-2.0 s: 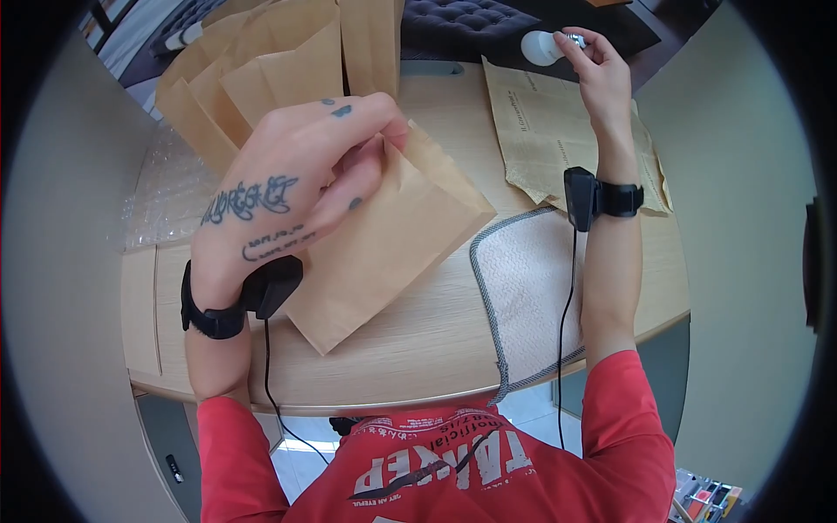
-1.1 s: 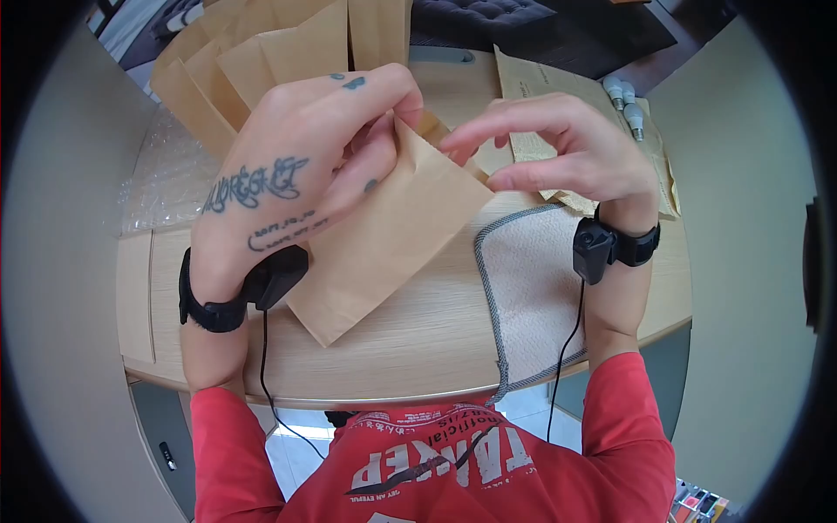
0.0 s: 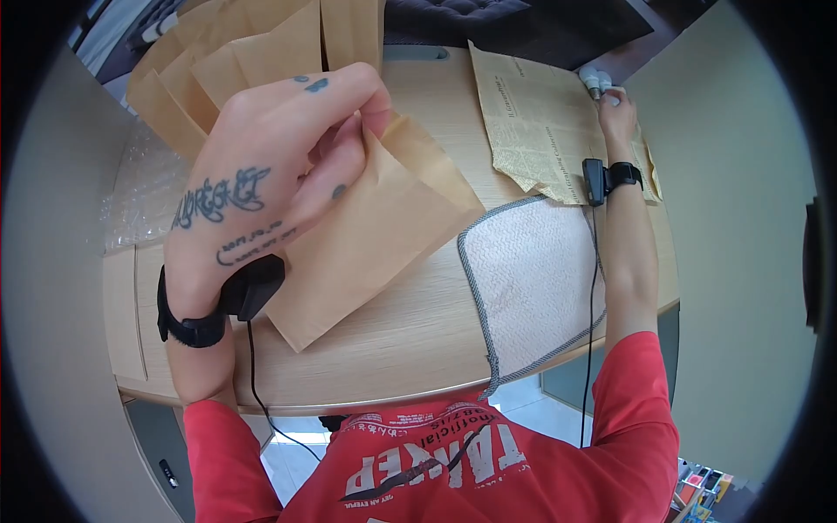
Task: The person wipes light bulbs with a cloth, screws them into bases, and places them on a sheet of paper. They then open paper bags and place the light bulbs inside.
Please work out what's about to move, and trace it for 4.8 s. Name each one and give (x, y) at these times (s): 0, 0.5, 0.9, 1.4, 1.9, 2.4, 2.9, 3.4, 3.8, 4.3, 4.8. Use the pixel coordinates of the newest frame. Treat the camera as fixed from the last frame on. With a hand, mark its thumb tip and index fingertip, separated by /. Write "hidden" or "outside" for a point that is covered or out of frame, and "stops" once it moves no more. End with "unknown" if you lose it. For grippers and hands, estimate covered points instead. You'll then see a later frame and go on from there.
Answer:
brown paper bag: (373, 235) (372, 232) (366, 238) (359, 251) (360, 248) (362, 244) (361, 244) (353, 244) (348, 238) (346, 228) (349, 226)
white LED light bulb: (612, 99) (610, 105) (611, 107) (616, 86) (541, 18) (449, 155) hidden hidden hidden hidden hidden
right hand: (604, 95)/(609, 89) (597, 117)/(601, 109) (598, 120)/(603, 110) (611, 87)/(614, 73) outside (459, 144)/(449, 126) (454, 195)/(407, 176) (501, 66)/(472, 52) (572, 79)/(579, 73) (578, 93)/(586, 88) (578, 93)/(586, 83)

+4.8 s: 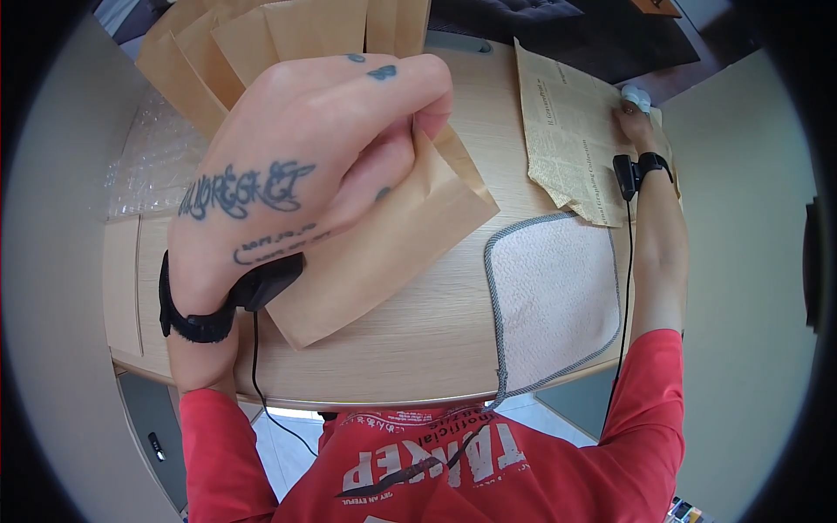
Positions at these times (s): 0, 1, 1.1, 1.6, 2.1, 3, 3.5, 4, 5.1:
brown paper bag: (386, 238) (397, 245) (398, 246) (399, 244) (399, 247) (395, 240) (505, 196) (515, 197) (475, 151)
glossy frosted light bulb: hidden hidden hidden hidden hidden hidden (436, 223) (447, 228) (432, 170)
white LED light bulb: (630, 98) (626, 35) (631, 38) (545, 156) hidden hidden (466, 251) (473, 253) hidden
left hand: (368, 126)/(406, 122) (370, 133)/(417, 136) (368, 135)/(415, 135) (377, 131)/(419, 130) (392, 129)/(428, 134) (379, 120)/(424, 130) (338, 168)/(410, 172) (345, 210)/(410, 202) (446, 351)/(483, 307)
right hand: (615, 108)/(624, 99) (661, 34)/(656, 32) (676, 36)/(665, 29) (578, 142)/(574, 102) (495, 218)/(460, 178) (481, 183)/(508, 179) (572, 100)/(572, 117) (594, 108)/(595, 128) (513, 222)/(510, 173)

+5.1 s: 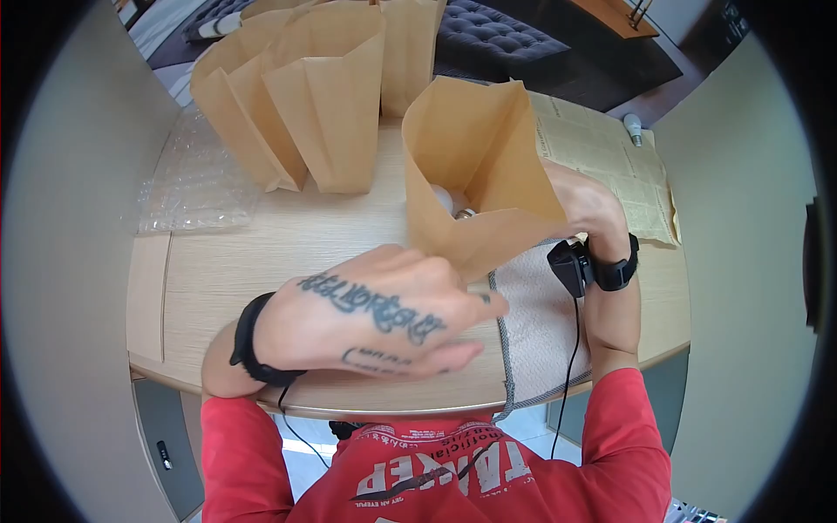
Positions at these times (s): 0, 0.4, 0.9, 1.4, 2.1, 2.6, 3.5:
brown paper bag: (477, 183) (444, 134) (441, 115) (424, 101) (416, 95) stops
left hand: (453, 345)/(485, 308) (448, 264)/(456, 233) (453, 250)/(455, 222) stops
right hand: (511, 242)/(507, 200) (477, 216)/(494, 195) (454, 228)/(471, 173) (431, 183)/(435, 126) (424, 176)/(444, 122) (425, 177)/(442, 122) (439, 179)/(432, 136)

